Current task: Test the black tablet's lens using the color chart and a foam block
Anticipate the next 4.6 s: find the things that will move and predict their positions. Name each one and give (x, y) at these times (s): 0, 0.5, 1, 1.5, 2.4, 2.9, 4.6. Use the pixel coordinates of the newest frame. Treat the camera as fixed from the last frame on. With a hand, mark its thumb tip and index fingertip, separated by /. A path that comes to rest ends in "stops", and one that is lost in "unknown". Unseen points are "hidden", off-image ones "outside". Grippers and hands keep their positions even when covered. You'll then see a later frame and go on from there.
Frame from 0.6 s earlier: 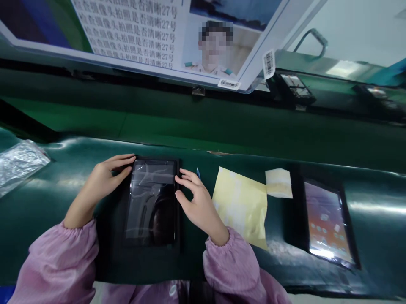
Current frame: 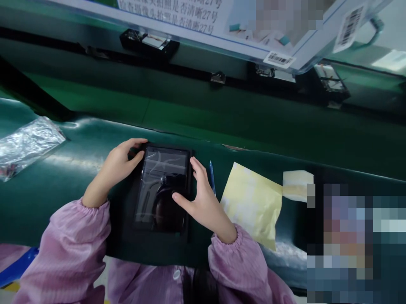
left hand: (143, 151)/(147, 142) (143, 151)/(149, 145) (142, 151)/(149, 144) (143, 150)/(149, 145) (142, 150)/(149, 145) (139, 151)/(147, 144) (131, 147)/(134, 137)
right hand: (175, 191)/(191, 158) (171, 196)/(187, 157) (166, 201)/(187, 158) (181, 177)/(188, 159) (176, 185)/(187, 159) (168, 201)/(180, 162) unknown

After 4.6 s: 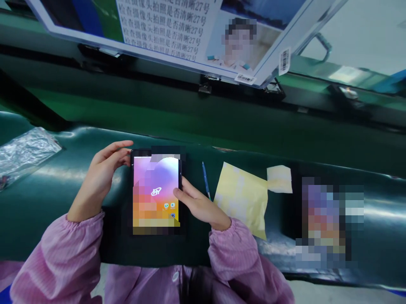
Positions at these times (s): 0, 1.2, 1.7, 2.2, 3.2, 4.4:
black tablet: (156, 192) (162, 180) (162, 178) (161, 183) (163, 179) (167, 165)
left hand: (130, 151)/(131, 143) (133, 140)/(136, 137) (135, 137)/(138, 136) (130, 134)/(134, 133) (148, 229)/(78, 190) (151, 229)/(88, 188)

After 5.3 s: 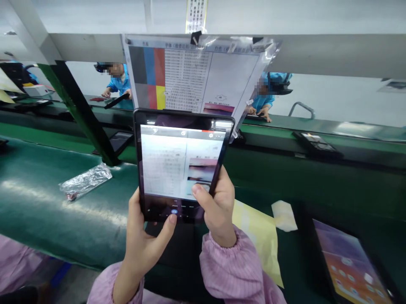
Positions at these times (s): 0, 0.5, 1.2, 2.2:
left hand: (171, 210)/(148, 184) (171, 210)/(147, 185) (171, 211)/(149, 184) (157, 211)/(146, 183)

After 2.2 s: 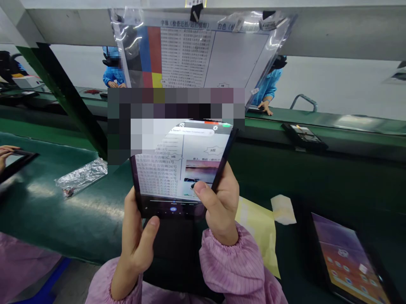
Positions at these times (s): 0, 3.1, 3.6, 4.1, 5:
black tablet: (181, 162) (165, 217) (163, 219) (164, 218) (164, 216)
white foam block: (284, 209) (193, 184) (192, 181) stops
left hand: (155, 208)/(143, 179) (153, 239)/(144, 208) (155, 247)/(144, 210) (157, 244)/(145, 209) (158, 241)/(146, 208)
right hand: (195, 176)/(198, 156) (190, 181)/(188, 169) stops

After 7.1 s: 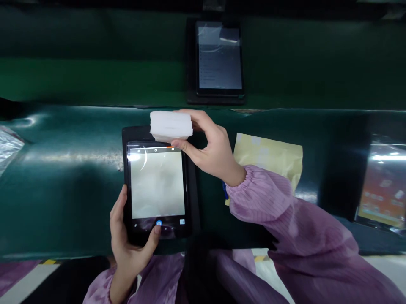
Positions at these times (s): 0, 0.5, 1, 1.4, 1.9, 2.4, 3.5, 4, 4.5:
white foam block: (171, 126) (161, 128) (168, 120) (193, 115) (211, 108) (235, 119) (187, 128) (187, 126) (183, 125)
right hand: (173, 138)/(174, 118) (167, 142)/(170, 120) (167, 140)/(180, 120) (202, 106)/(196, 86) (224, 84)/(206, 89) (260, 69)/(228, 105) (190, 136)/(178, 107) (192, 134)/(177, 104) (195, 135)/(179, 104)

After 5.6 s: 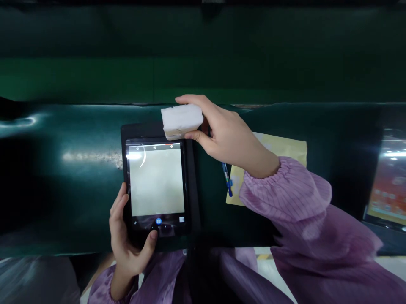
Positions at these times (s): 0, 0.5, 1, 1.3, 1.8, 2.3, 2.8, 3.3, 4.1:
white foam block: (182, 121) (182, 121) (277, 126) (276, 130) stops
left hand: (156, 224)/(123, 195) (155, 223)/(126, 194) (155, 223)/(125, 196) (153, 221)/(124, 195) (150, 218)/(125, 194) (131, 213)/(124, 185) (153, 222)/(124, 185) (140, 223)/(119, 189) unknown
right hand: (191, 132)/(177, 102) (186, 132)/(178, 96) (272, 134)/(292, 111) (327, 127)/(370, 71) (200, 167)/(191, 141) (189, 175)/(189, 143) (182, 171)/(185, 138) (181, 175)/(184, 139) (180, 174)/(184, 141)

